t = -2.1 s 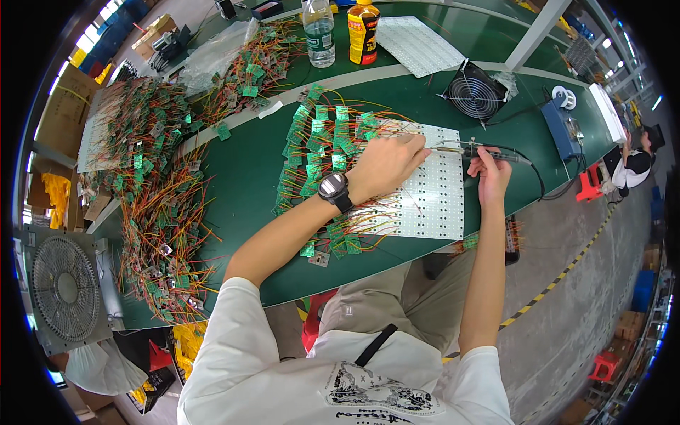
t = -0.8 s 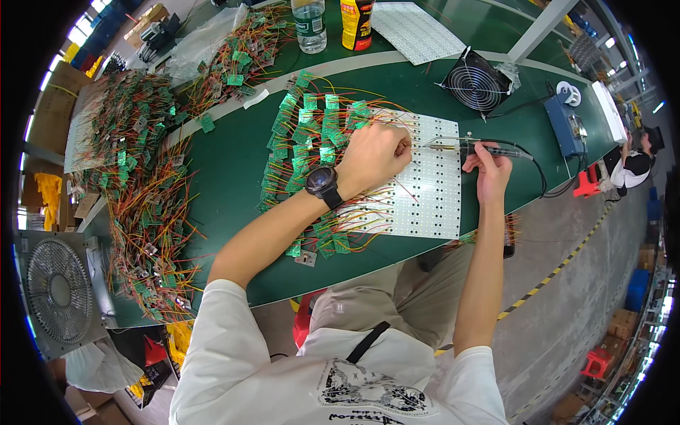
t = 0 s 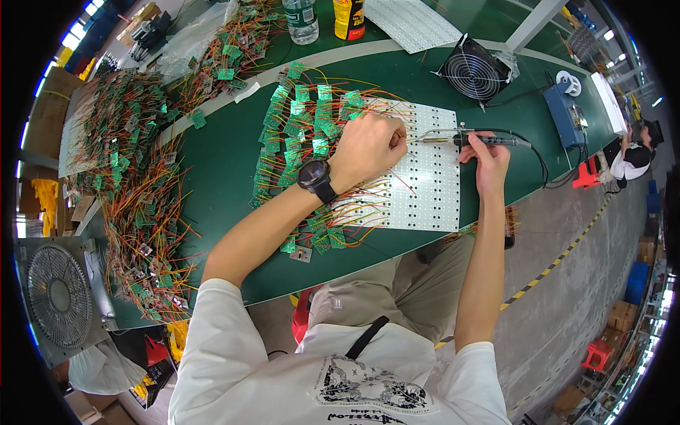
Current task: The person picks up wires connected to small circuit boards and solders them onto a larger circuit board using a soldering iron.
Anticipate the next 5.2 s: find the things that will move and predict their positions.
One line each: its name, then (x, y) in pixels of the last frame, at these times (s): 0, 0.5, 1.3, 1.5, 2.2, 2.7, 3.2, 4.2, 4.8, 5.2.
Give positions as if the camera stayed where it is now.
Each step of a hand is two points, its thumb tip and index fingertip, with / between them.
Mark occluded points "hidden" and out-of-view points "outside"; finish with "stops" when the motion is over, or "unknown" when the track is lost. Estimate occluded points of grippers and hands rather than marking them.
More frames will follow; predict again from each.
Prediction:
left hand: (399, 143)/(398, 139) (400, 143)/(397, 140) (399, 142)/(397, 138) (405, 146)/(406, 137) (410, 167)/(408, 157) (403, 150)/(403, 142) (399, 149)/(401, 143) (400, 149)/(400, 143) (401, 148)/(400, 144) (408, 152)/(406, 132)

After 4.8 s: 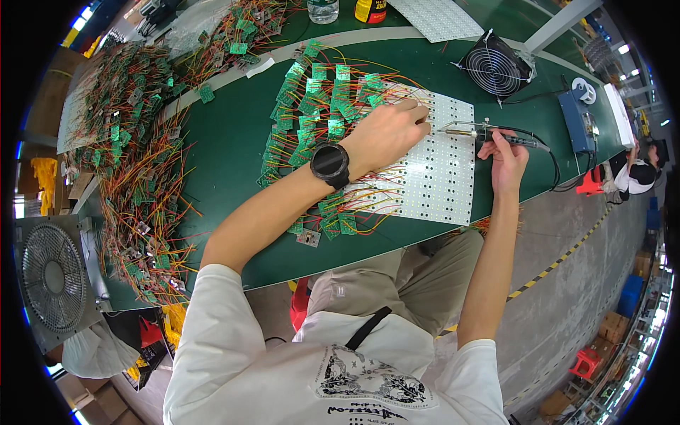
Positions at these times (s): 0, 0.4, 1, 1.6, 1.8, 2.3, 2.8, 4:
small green circuit board with wires: hidden hidden hidden hidden hidden (251, 188) (248, 202) hidden
left hand: (416, 136)/(415, 132) (430, 140)/(430, 119) (183, 217)/(176, 217) (177, 213)/(174, 215) (183, 197)/(180, 198) (235, 194)/(226, 192) (244, 195)/(238, 185) (417, 139)/(415, 134)

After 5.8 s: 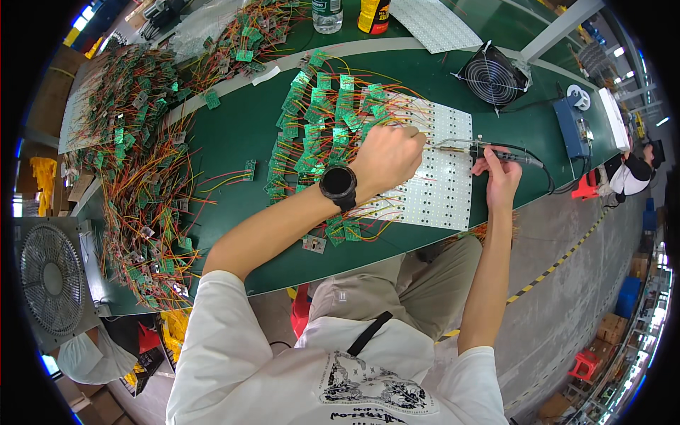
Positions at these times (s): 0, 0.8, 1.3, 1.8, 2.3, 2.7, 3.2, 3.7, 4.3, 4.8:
small green circuit board with wires: (250, 170) (250, 170) (250, 170) (250, 170) (250, 170) (250, 170) (250, 170) (250, 170) (246, 189) (257, 185)
left hand: (418, 150)/(413, 148) (428, 189)/(423, 169) (420, 163)/(419, 154) (416, 154)/(413, 148) (416, 155)/(413, 148) unknown

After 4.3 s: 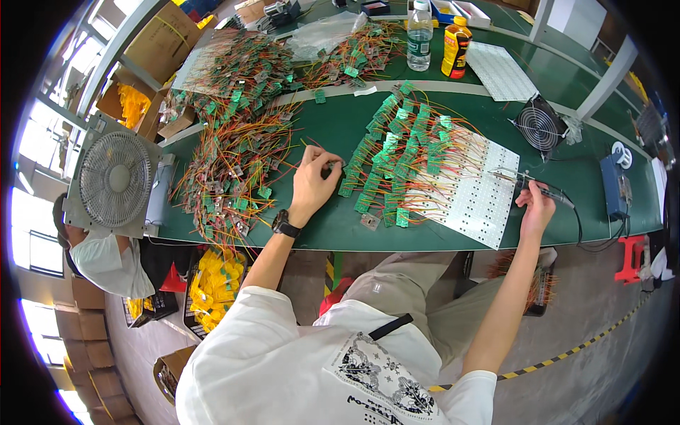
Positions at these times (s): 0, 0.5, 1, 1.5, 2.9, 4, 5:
small green circuit board with wires: (330, 168) (339, 170) (339, 170) (338, 155) hidden hidden hidden
left hand: (339, 165)/(337, 161) (333, 163)/(321, 144) (337, 161)/(331, 156) (342, 142)/(343, 137) (470, 183)/(465, 182) stops

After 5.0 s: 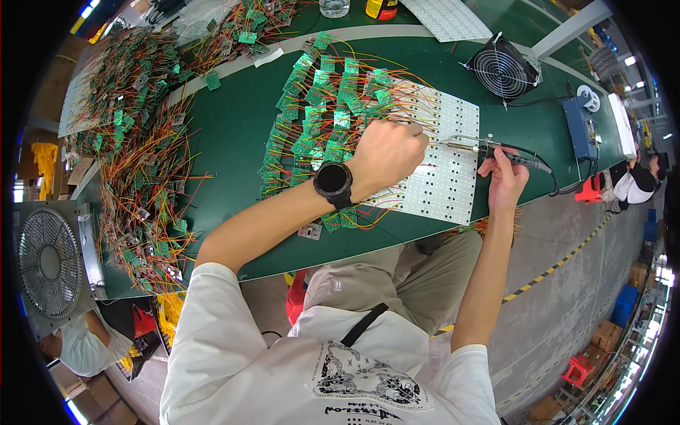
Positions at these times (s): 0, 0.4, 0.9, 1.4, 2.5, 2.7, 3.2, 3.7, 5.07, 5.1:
small green circuit board with wires: hidden hidden hidden hidden hidden hidden hidden hidden (237, 214) (251, 213)
left hand: (420, 148)/(413, 148) (432, 170)/(423, 157) (438, 180)/(422, 158) (427, 158)/(419, 151) (412, 152)/(415, 146) (413, 152)/(416, 146) (413, 152)/(417, 147) (425, 174)/(418, 156) (234, 198)/(232, 195) (251, 193)/(249, 189)

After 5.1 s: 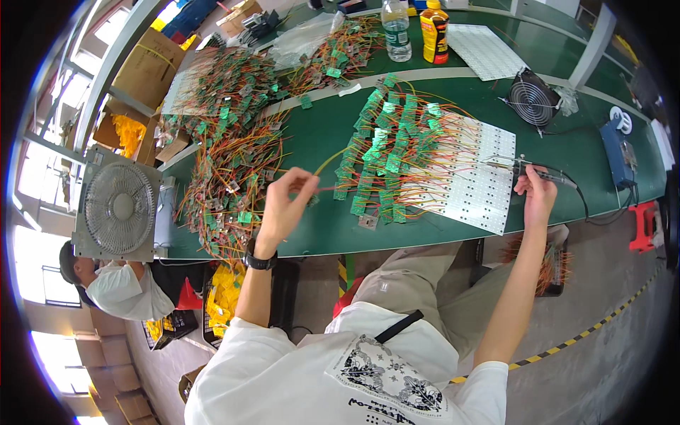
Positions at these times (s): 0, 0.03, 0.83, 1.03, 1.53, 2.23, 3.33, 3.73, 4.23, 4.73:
left hand: (314, 184)/(312, 183) (328, 182)/(327, 180) (474, 169)/(478, 167) (473, 176)/(472, 170) (463, 174)/(460, 172) (461, 173)/(459, 172) (464, 200)/(465, 191) (464, 186)/(462, 178) (457, 175)/(458, 169) (457, 174)/(458, 169)

